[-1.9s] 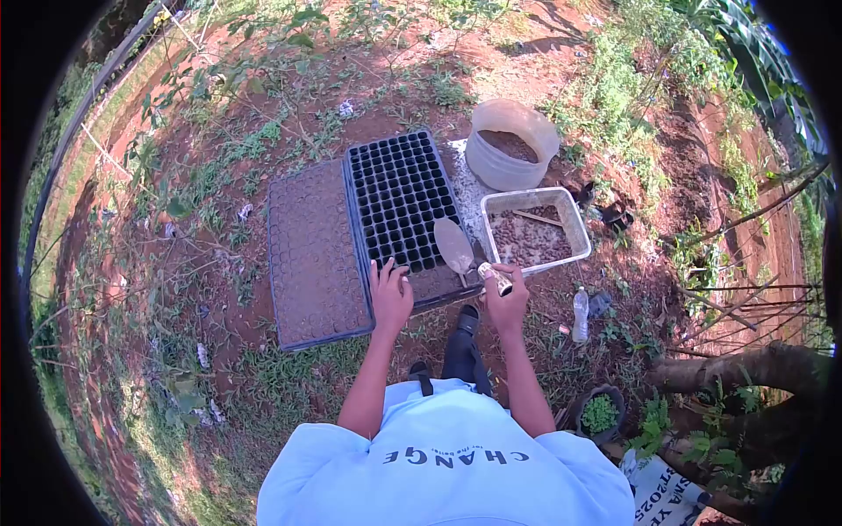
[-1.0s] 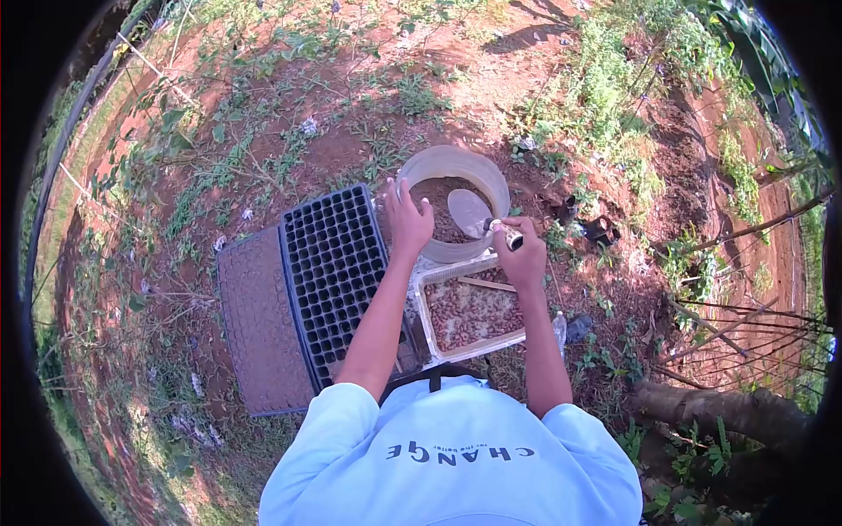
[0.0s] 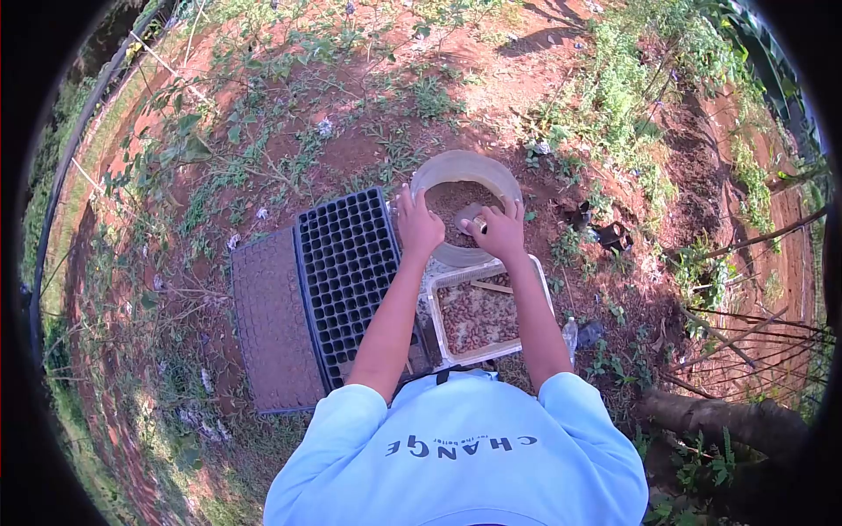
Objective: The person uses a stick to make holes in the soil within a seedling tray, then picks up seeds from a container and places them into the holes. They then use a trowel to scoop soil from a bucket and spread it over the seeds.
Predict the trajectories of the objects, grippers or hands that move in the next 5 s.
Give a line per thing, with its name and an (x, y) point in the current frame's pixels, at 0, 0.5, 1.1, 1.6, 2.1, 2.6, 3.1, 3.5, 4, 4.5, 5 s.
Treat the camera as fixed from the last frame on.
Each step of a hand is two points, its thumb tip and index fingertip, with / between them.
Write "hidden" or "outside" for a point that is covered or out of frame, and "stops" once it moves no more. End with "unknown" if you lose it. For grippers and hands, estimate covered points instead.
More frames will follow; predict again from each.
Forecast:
thin wooden stick: (406, 344) (406, 344) (406, 344) (406, 344) (383, 347) (372, 361) (376, 364) (368, 380) (363, 389) stops
left hand: (429, 214)/(420, 188) (409, 250)/(391, 227) (356, 355)/(351, 340) (362, 375)/(354, 360) (350, 387)/(342, 373) (342, 380)/(336, 365) (347, 383)/(340, 368) (347, 384)/(333, 362) (348, 386)/(332, 364) (356, 385)/(333, 358) (359, 385)/(335, 356)
right hand: (466, 224)/(481, 211) (474, 287)/(482, 272) (400, 351)/(402, 344) (406, 353)/(404, 344) (390, 362)/(389, 346) (376, 371)/(370, 365) (380, 371)/(371, 365) (368, 383)/(364, 377) (362, 393)/(352, 384) stops

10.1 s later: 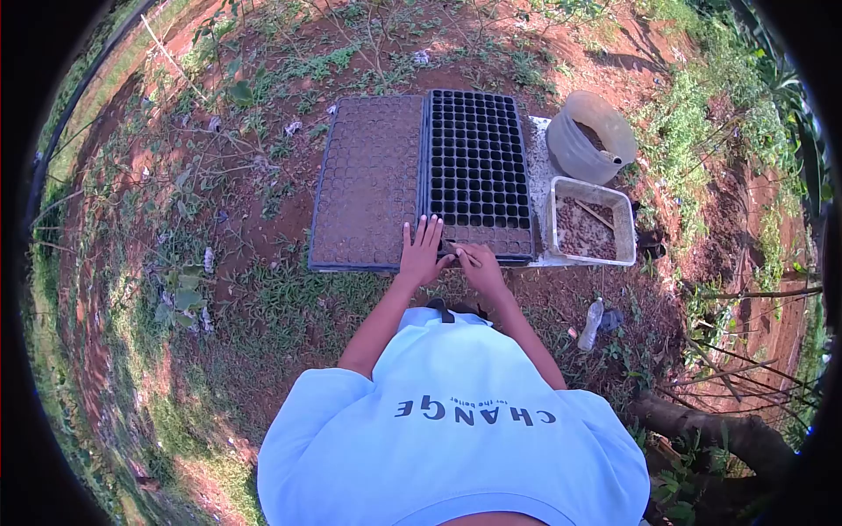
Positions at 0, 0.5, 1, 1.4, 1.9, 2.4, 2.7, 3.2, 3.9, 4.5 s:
thin wooden stick: (464, 254) (466, 255) (468, 255) (468, 255) (468, 255) (469, 255) (469, 255) (471, 255) (512, 223) (521, 223)
right hand: (460, 252)/(455, 244) (460, 254)/(456, 246) (461, 253)/(457, 245) (462, 254)/(458, 247) (463, 256)/(457, 246) (463, 255)/(458, 246) (463, 255)/(458, 247) (464, 254)/(459, 246) (503, 246)/(508, 220) (513, 238)/(524, 215)

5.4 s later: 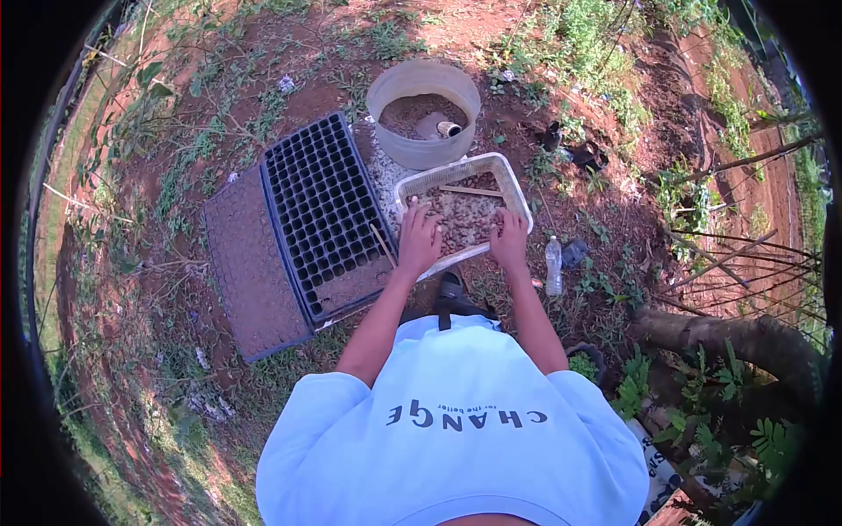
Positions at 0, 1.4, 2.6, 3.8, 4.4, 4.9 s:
small seed: hidden hidden hidden (431, 222) (348, 288) (330, 303)
left hand: (437, 229)/(438, 218) (439, 230)/(436, 219) (439, 230)/(435, 217) (370, 261)/(371, 248) (305, 315)/(303, 304) (313, 311)/(311, 303)
right hand: (496, 228)/(499, 209) (484, 224)/(481, 209) (469, 210)/(466, 195) (431, 224)/(432, 220) (349, 290)/(351, 285) (332, 304)/(332, 297)

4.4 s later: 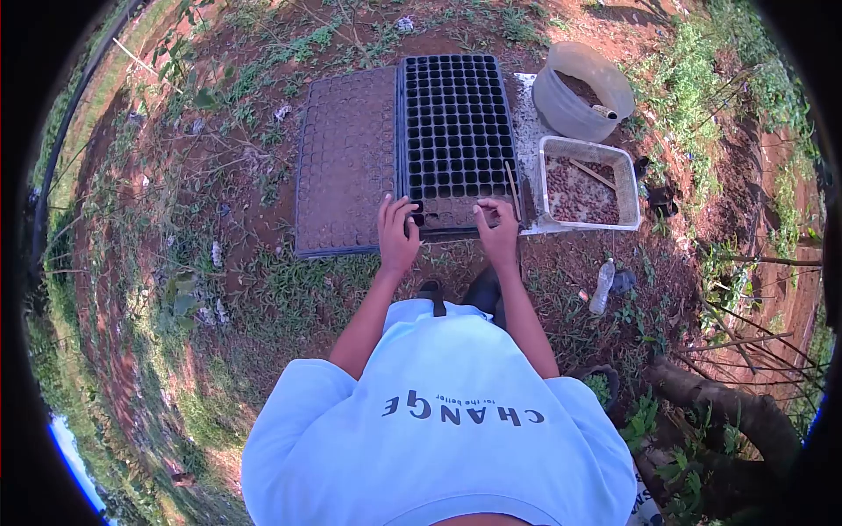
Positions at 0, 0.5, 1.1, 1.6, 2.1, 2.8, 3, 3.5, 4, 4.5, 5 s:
small seed: (476, 208) (452, 215) (442, 211) (442, 213) (441, 213) (439, 213) (439, 214) (437, 214) (433, 212) (441, 208) (451, 206)
left hand: (409, 221)/(414, 207) (426, 216)/(428, 208) (435, 216)/(434, 208) (435, 218)/(434, 211) (434, 219)/(431, 212) (433, 219)/(430, 213) (433, 219)/(430, 214) (432, 218)/(429, 214) (424, 216)/(423, 209) (418, 211)/(416, 200) (416, 211)/(419, 198)
right hand: (476, 210)/(481, 206) (454, 216)/(458, 209) (445, 217)/(447, 207) (446, 218)/(447, 210) (445, 219)/(446, 210) (444, 218)/(444, 209) (444, 218)/(444, 209) (441, 219)/(442, 209) (438, 215)/(436, 207) (439, 209)/(439, 204) (450, 207)/(451, 206)

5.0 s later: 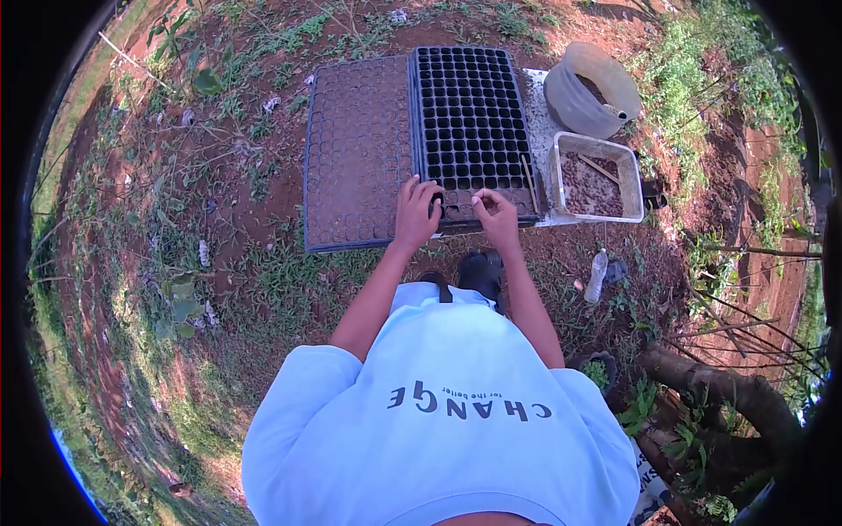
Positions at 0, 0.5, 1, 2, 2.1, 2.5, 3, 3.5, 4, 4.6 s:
thin wooden stick: (530, 184) (530, 184) (530, 184) (530, 184) (530, 184) (530, 184) (528, 177) (477, 202) (469, 227) (475, 217)
small seed: (475, 199) (458, 207) hidden hidden hidden hidden hidden hidden hidden hidden
left hand: (437, 203)/(440, 190) (434, 212)/(433, 191) (434, 213)/(432, 190) (438, 212)/(434, 188) (444, 211)/(438, 187) (487, 203)/(488, 188) (495, 195)/(496, 180) (447, 209)/(448, 184) (433, 232)/(438, 206) (428, 229)/(436, 205)
right hand: (474, 199)/(474, 199) (460, 209)/(460, 203) (468, 212)/(465, 204) (475, 219)/(466, 203) (485, 218)/(478, 200) (536, 216)/(537, 203) (530, 198)/(533, 188) (493, 216)/(494, 206) (485, 238)/(482, 230) (494, 229)/(491, 221)

